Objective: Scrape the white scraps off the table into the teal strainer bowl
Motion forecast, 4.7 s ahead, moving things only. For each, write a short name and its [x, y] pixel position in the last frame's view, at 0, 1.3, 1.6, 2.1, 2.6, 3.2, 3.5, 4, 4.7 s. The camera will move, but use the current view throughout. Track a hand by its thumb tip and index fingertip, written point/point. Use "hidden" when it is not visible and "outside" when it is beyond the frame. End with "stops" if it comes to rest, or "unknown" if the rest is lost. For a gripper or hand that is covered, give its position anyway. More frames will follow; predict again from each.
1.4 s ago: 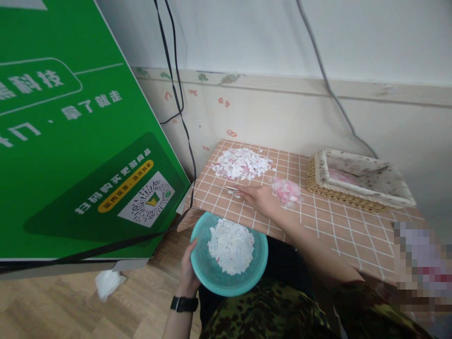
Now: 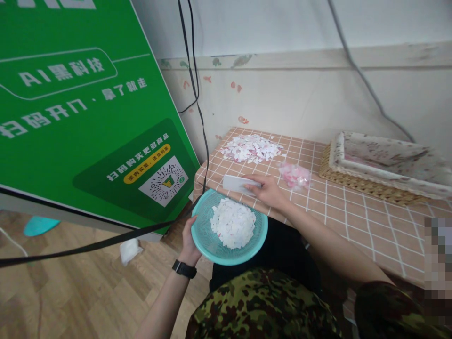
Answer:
teal strainer bowl: [230, 227] [237, 234] stops
white plastic scraper card: [239, 185] [257, 153] [260, 156] [266, 153] [255, 152] [262, 159] [256, 158] [248, 166] [263, 159]
left hand: [199, 218]/[204, 214] [213, 225]/[216, 222] stops
right hand: [246, 186]/[240, 180] [263, 150]/[256, 144] [268, 152]/[260, 147] [271, 149]/[264, 144] [264, 149]/[257, 144] [270, 154]/[262, 149] [261, 157]/[253, 151] [258, 168]/[253, 162] [270, 161]/[268, 153]

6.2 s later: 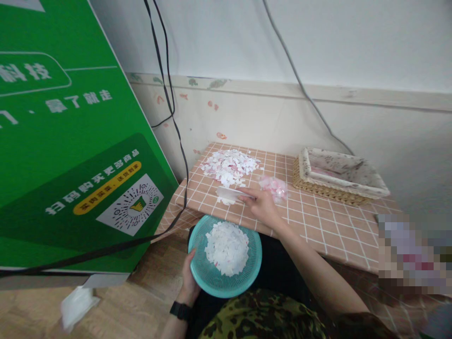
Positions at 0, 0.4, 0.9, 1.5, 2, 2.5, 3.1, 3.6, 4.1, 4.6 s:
teal strainer bowl: [225, 256] [224, 256] [224, 256] [218, 257] [213, 256] [214, 256] [217, 256] [218, 256] [213, 254] [212, 253]
white plastic scraper card: [230, 195] [250, 185] [247, 194] [238, 202] [230, 198] [235, 201] [246, 191] [245, 203] [232, 210] [231, 198]
left hand: [198, 251]/[203, 246] [198, 251]/[202, 247] [197, 251]/[201, 245] [187, 250]/[192, 245] [181, 246]/[187, 242] [180, 247]/[187, 242] [184, 248]/[190, 241] [186, 246]/[192, 242] [179, 246]/[186, 241] [176, 245]/[184, 239]
right hand: [242, 198]/[235, 190] [259, 190]/[254, 182] [260, 200]/[254, 192] [253, 207]/[246, 199] [239, 201]/[231, 195] [247, 203]/[240, 197] [255, 193]/[250, 186] [257, 208]/[252, 201] [246, 213]/[238, 205] [242, 204]/[237, 196]

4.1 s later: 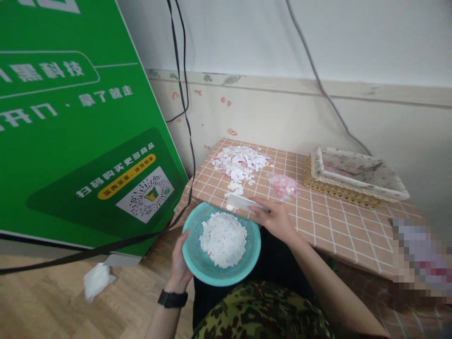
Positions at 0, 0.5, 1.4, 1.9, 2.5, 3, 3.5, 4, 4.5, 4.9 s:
white plastic scraper card: [242, 203] [242, 192] [244, 197] [253, 197] [241, 198] [252, 191] [241, 199] [239, 202] [245, 187] [248, 181]
right hand: [256, 207]/[249, 200] [252, 198]/[248, 191] [255, 202]/[250, 195] [264, 201]/[259, 193] [252, 203]/[246, 196] [264, 193]/[259, 187] [252, 198]/[246, 193] [252, 202]/[246, 197] [255, 189]/[251, 182] [255, 183]/[252, 175]

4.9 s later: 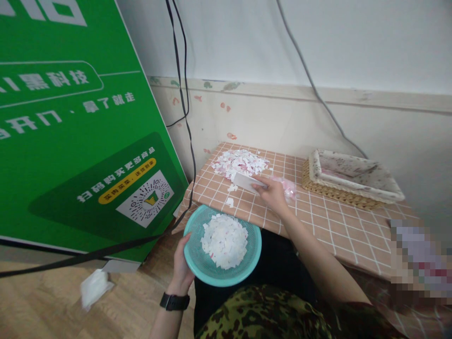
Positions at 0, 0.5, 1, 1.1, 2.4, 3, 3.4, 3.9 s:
white plastic scraper card: [247, 184] [240, 192] [244, 198] [241, 204] [261, 182] [244, 191] [236, 191] [251, 182]
right hand: [254, 186]/[251, 178] [248, 191]/[243, 187] [254, 200]/[250, 194] [251, 204]/[247, 197] [267, 184]/[266, 176] [253, 190]/[250, 183] [245, 191]/[239, 189] [259, 182]/[257, 176]

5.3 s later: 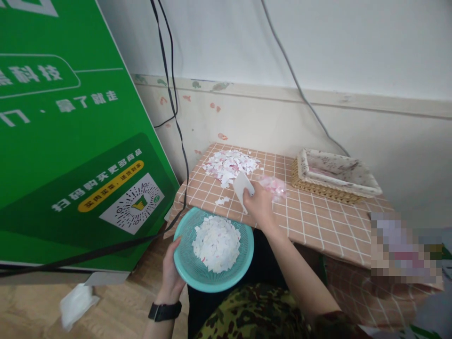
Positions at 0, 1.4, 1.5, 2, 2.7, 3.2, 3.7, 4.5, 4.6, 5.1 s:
teal strainer bowl: [214, 250] [214, 251] [215, 251] [214, 250] [214, 249] [215, 249] [217, 250] [222, 255] stops
white plastic scraper card: [244, 189] [259, 194] [264, 193] [256, 185] [234, 195] [224, 209] [231, 184] [237, 181] [237, 180] [239, 186]
left hand: [184, 241]/[189, 234] [185, 241]/[190, 235] [185, 241]/[190, 235] [184, 240]/[189, 235] [182, 240]/[188, 236] [182, 238]/[190, 234] [186, 240]/[191, 237] [193, 244]/[197, 241] stops
right hand: [249, 190]/[248, 184] [263, 194]/[265, 192] [267, 193]/[270, 192] [261, 187]/[261, 185] [244, 199]/[240, 198] [234, 213]/[228, 211] [243, 183]/[238, 181] [247, 183]/[241, 181] [247, 183]/[241, 180] [249, 186]/[242, 186]

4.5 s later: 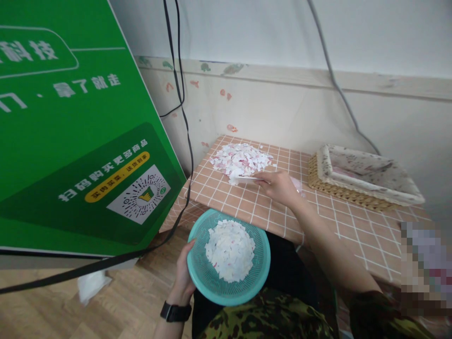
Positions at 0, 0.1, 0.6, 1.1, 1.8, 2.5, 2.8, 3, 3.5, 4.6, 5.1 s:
teal strainer bowl: [229, 257] [229, 257] [229, 257] [229, 257] [229, 258] [222, 254] stops
white plastic scraper card: [247, 178] [247, 178] [250, 185] [262, 188] [266, 198] [247, 178] [237, 179] [251, 181] [245, 173] [242, 181] [243, 185]
left hand: [199, 242]/[203, 240] [199, 242]/[203, 241] [199, 243]/[203, 240] [199, 243]/[203, 240] [200, 243]/[205, 239] [191, 242]/[195, 239] stops
right hand: [259, 181]/[252, 178] [259, 181]/[252, 177] [261, 185]/[254, 184] [276, 188]/[269, 186] [274, 199]/[274, 194] [256, 179]/[253, 173] [248, 180]/[241, 177] [262, 179]/[256, 177] [255, 173]/[251, 169] [252, 178]/[247, 176] [252, 182]/[246, 181]

